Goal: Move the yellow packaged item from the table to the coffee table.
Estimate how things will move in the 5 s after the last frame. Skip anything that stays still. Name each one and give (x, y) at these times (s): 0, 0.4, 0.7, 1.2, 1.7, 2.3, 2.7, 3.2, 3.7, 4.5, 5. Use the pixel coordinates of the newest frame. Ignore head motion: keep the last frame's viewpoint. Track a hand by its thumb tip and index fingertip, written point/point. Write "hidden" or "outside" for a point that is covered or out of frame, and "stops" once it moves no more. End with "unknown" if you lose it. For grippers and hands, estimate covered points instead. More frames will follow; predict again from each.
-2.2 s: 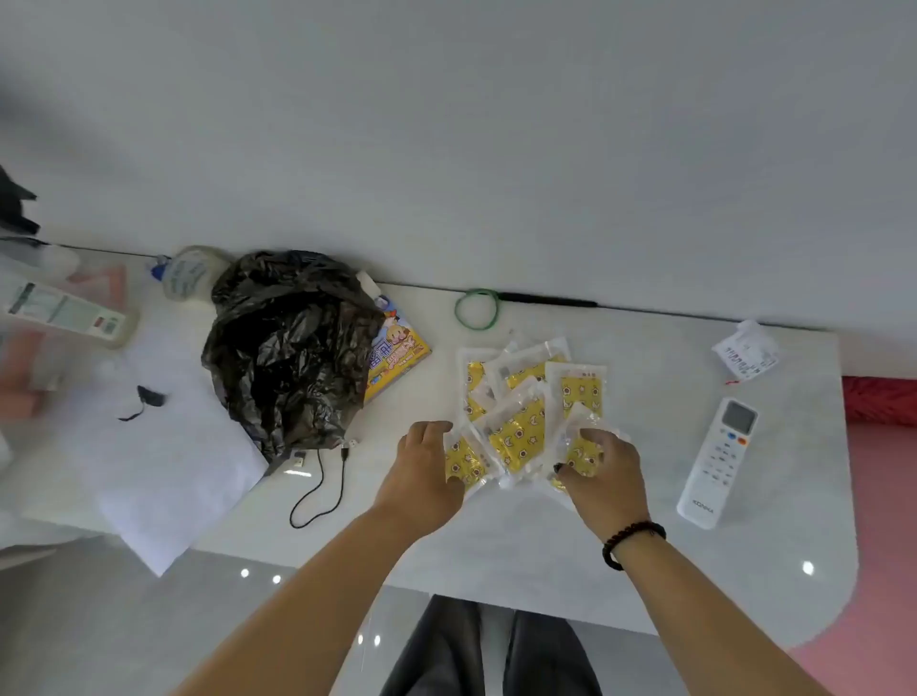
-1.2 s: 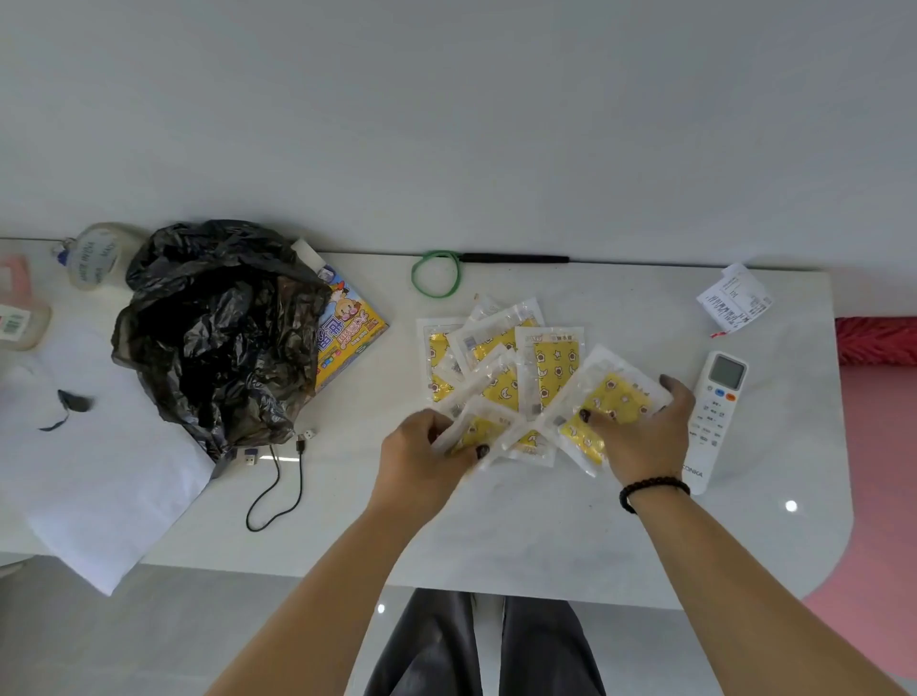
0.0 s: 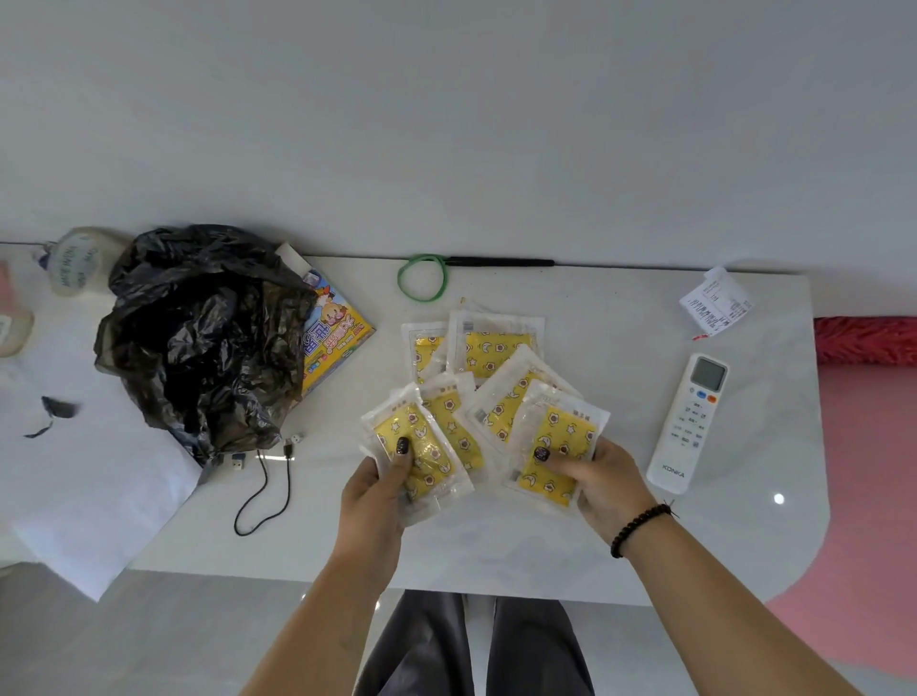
yellow sachets, first small bunch: (417, 446) (403, 412) (416, 470) hidden hidden hidden hidden hidden hidden hidden hidden
yellow sachets, second small bunch: (555, 446) (575, 409) (612, 409) (728, 372) (554, 235) hidden hidden hidden hidden hidden outside
left hand: (407, 453)/(419, 440) (392, 420)/(408, 388) (393, 518)/(452, 453) unknown
right hand: (535, 466)/(537, 436) (563, 431)/(543, 400) (652, 457)/(576, 390) unknown

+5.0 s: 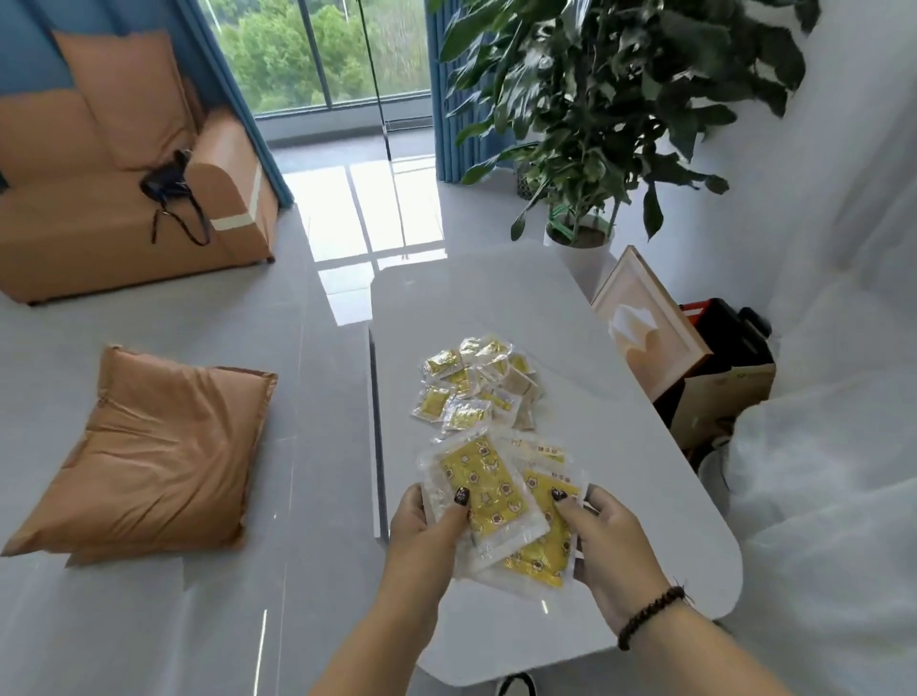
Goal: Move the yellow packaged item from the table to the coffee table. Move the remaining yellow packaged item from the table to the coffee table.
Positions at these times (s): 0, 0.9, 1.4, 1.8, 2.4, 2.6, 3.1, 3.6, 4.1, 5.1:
yellow sachets, first small bunch: (483, 488) (447, 358) (457, 378) (460, 394) (461, 390) (461, 390) (461, 390) (461, 390) (461, 390) hidden
yellow sachets, second small bunch: (546, 524) (499, 427) (496, 446) (499, 462) (497, 439) (507, 446) (507, 446) (507, 446) (507, 446) hidden
left hand: (468, 500)/(467, 487) (442, 340)/(438, 341) (451, 362)/(449, 372) (453, 380)/(448, 372) (468, 364)/(476, 352) (479, 356)/(494, 347) (508, 362)/(530, 352) (643, 563)/(691, 563) outside unknown
right hand: (553, 500)/(539, 493) (482, 375)/(486, 369) (485, 407)/(491, 403) (489, 425)/(502, 431) (496, 404)/(509, 400) (508, 387)/(519, 378) (541, 390)/(556, 377) (718, 661)/(757, 644) unknown

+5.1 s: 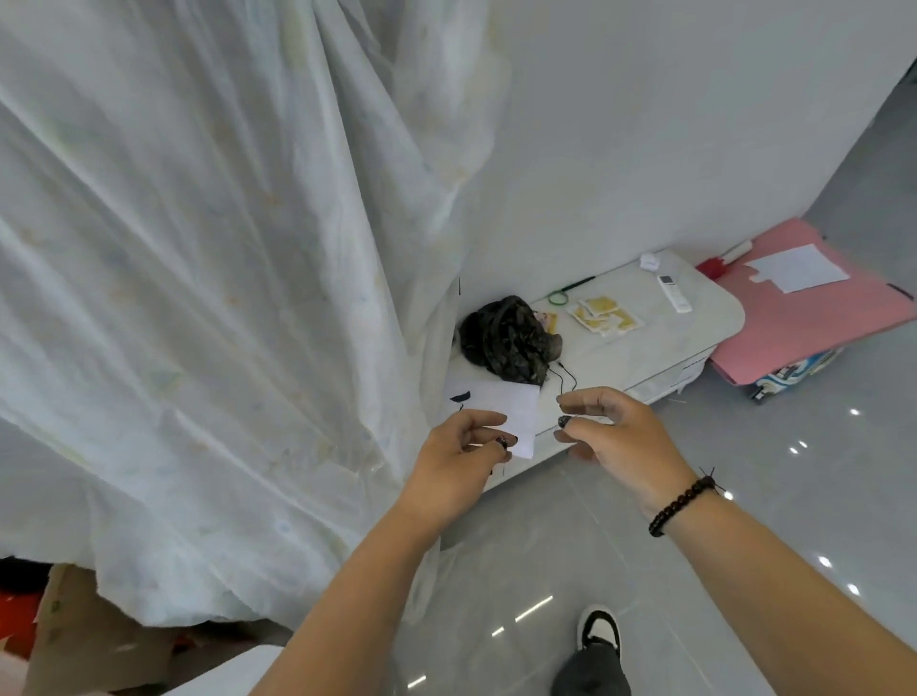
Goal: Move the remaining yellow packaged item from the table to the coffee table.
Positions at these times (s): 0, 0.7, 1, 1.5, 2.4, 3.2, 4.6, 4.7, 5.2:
yellow sachets, third small bunch: (602, 309) (602, 309) (602, 309) (602, 309) (602, 309) (602, 308) (603, 306) (606, 299) (623, 221)
yellow sachet in clear wrapper: hidden hidden hidden hidden (645, 259) (627, 311) (630, 312) (635, 305) (657, 228)
left hand: (497, 446)/(507, 418) (653, 270)/(658, 256) (641, 234)/(645, 225) (643, 197)/(646, 190) (616, 266)/(596, 268) (590, 293)/(583, 311) (618, 299)/(611, 297) (622, 290)/(613, 293) (641, 211)/(636, 215)
right hand: (564, 423)/(556, 401) (710, 256)/(702, 247) (691, 228)/(683, 223) (693, 196)/(687, 190) (660, 252)/(655, 249) (629, 297)/(632, 297) (624, 298)/(619, 299) (629, 291)/(623, 290) (665, 210)/(659, 204)

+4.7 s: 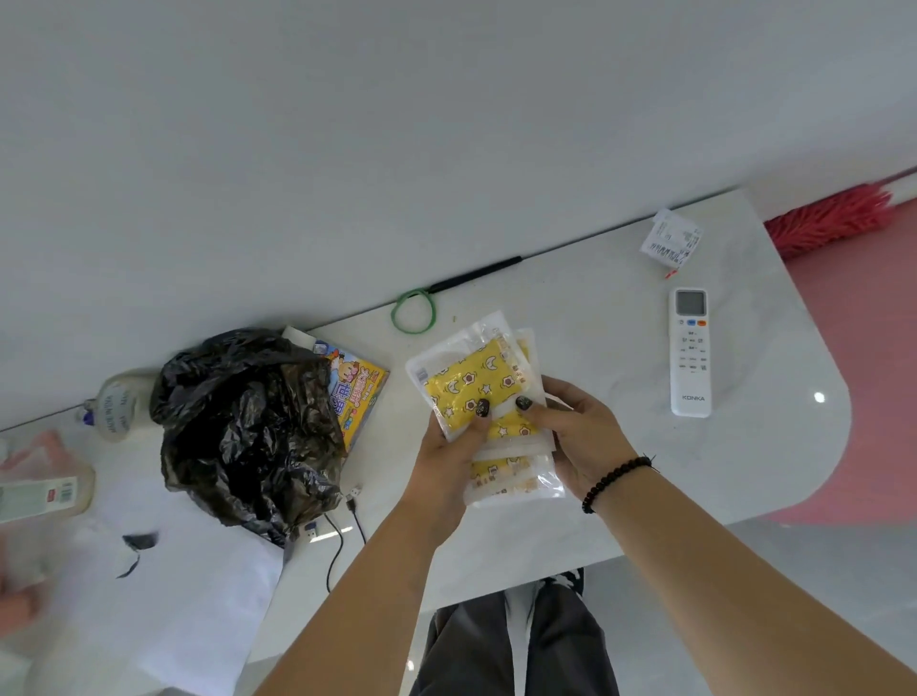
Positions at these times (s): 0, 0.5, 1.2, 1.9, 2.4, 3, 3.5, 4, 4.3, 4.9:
yellow sachets, third small bunch: (477, 385) (441, 279) hidden hidden hidden hidden hidden hidden hidden hidden
yellow sachet in clear wrapper: (507, 474) (483, 516) hidden hidden hidden hidden hidden hidden hidden hidden
left hand: (492, 414)/(485, 390) (452, 343)/(465, 309) unknown
right hand: (517, 411)/(517, 384) (613, 354)/(609, 280) unknown

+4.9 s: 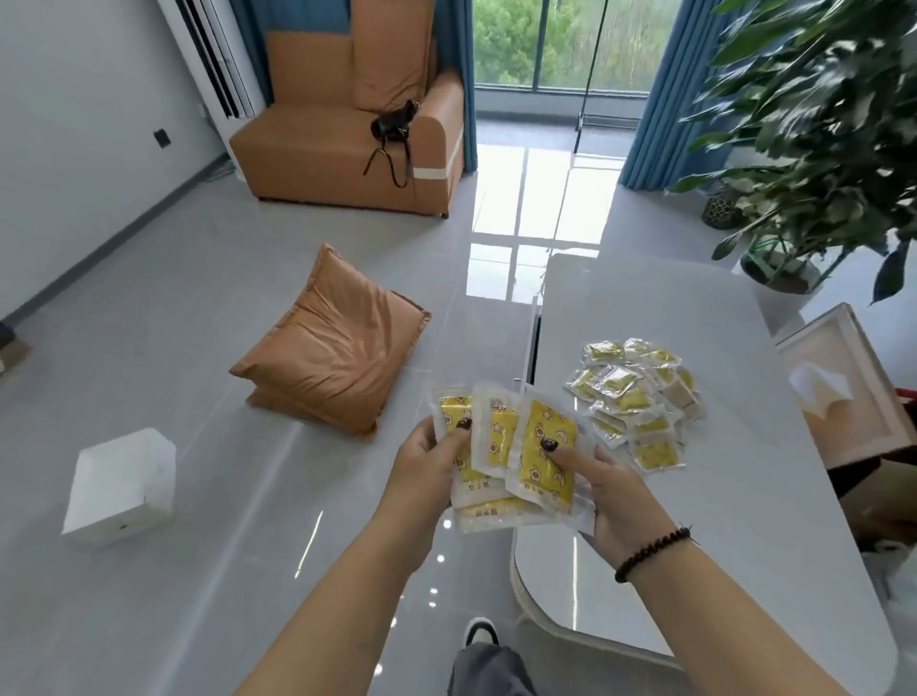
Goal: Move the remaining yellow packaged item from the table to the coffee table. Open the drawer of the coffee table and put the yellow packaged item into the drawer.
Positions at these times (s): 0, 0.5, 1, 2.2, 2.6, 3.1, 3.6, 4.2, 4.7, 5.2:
yellow sachets, third small bunch: (545, 456) (528, 324) (505, 255) (612, 322) (569, 340) (610, 366) (592, 363) stops
yellow sachet in clear wrapper: (466, 456) (468, 317) (456, 240) (582, 275) (573, 295) (606, 337) stops
left hand: (470, 431)/(483, 418) (469, 281)/(472, 276) (454, 214)/(466, 204) (609, 246)/(606, 255) (600, 267)/(600, 271) (622, 309)/(618, 309) (581, 324)/(588, 329) (544, 338)/(554, 345) (546, 337)/(554, 348) (535, 349)/(552, 350)
right hand: (547, 455)/(536, 435) (524, 306)/(519, 301) (496, 230)/(499, 230) (614, 298)/(614, 310) (573, 322)/(575, 327) (608, 349)/(610, 361) (571, 350)/(578, 350) (543, 360)/(555, 365) stops

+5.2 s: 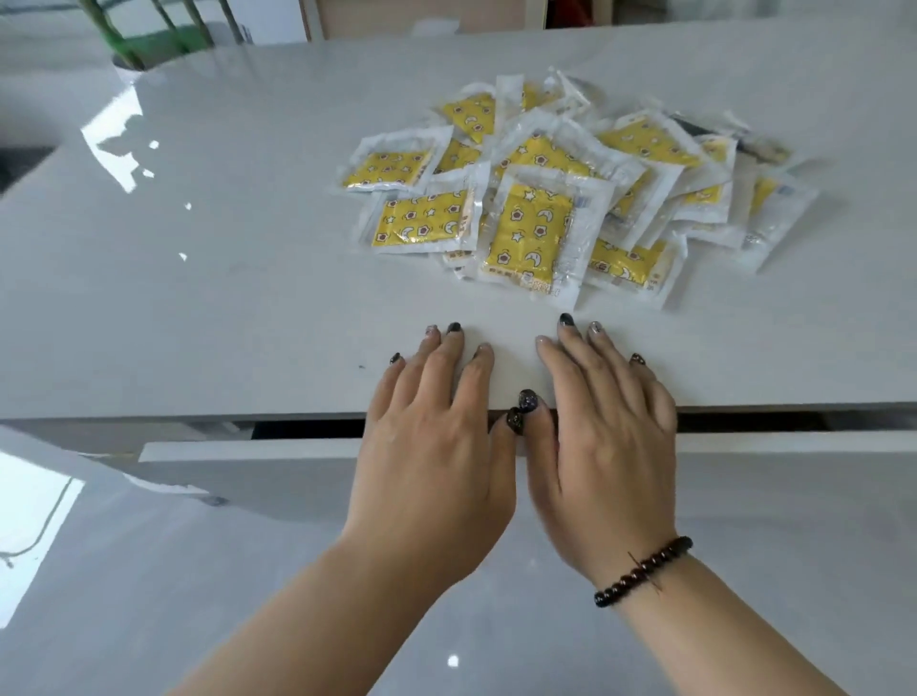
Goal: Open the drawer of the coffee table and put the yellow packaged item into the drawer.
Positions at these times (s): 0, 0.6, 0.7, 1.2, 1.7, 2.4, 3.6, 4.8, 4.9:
yellow sachets, third small bunch: (529, 232) (529, 232) (529, 232) (529, 232) (529, 232) (529, 232) (577, 213) (479, 220) (478, 229)
yellow sachet in clear wrapper: (421, 218) (421, 218) (421, 218) (421, 218) (421, 218) (421, 218) (487, 286) (400, 269) (405, 272)
white coffee table drawer: (523, 481) (523, 481) (598, 506) (610, 574) outside (496, 579) stops
left hand: (499, 423)/(472, 364) (413, 511)/(408, 404) (362, 516)/(361, 415) outside/(219, 529) outside/(306, 595) (458, 305)/(453, 270) (501, 299)/(452, 225) (378, 244)/(396, 244) (366, 232)/(396, 245)
right hand: (541, 394)/(548, 340) (549, 494)/(545, 404) (551, 509)/(539, 423) (544, 571)/(537, 512) outside/(564, 664) (655, 347)/(632, 325) (587, 236)/(631, 212) (507, 240)/(529, 197) (509, 229)/(543, 202)

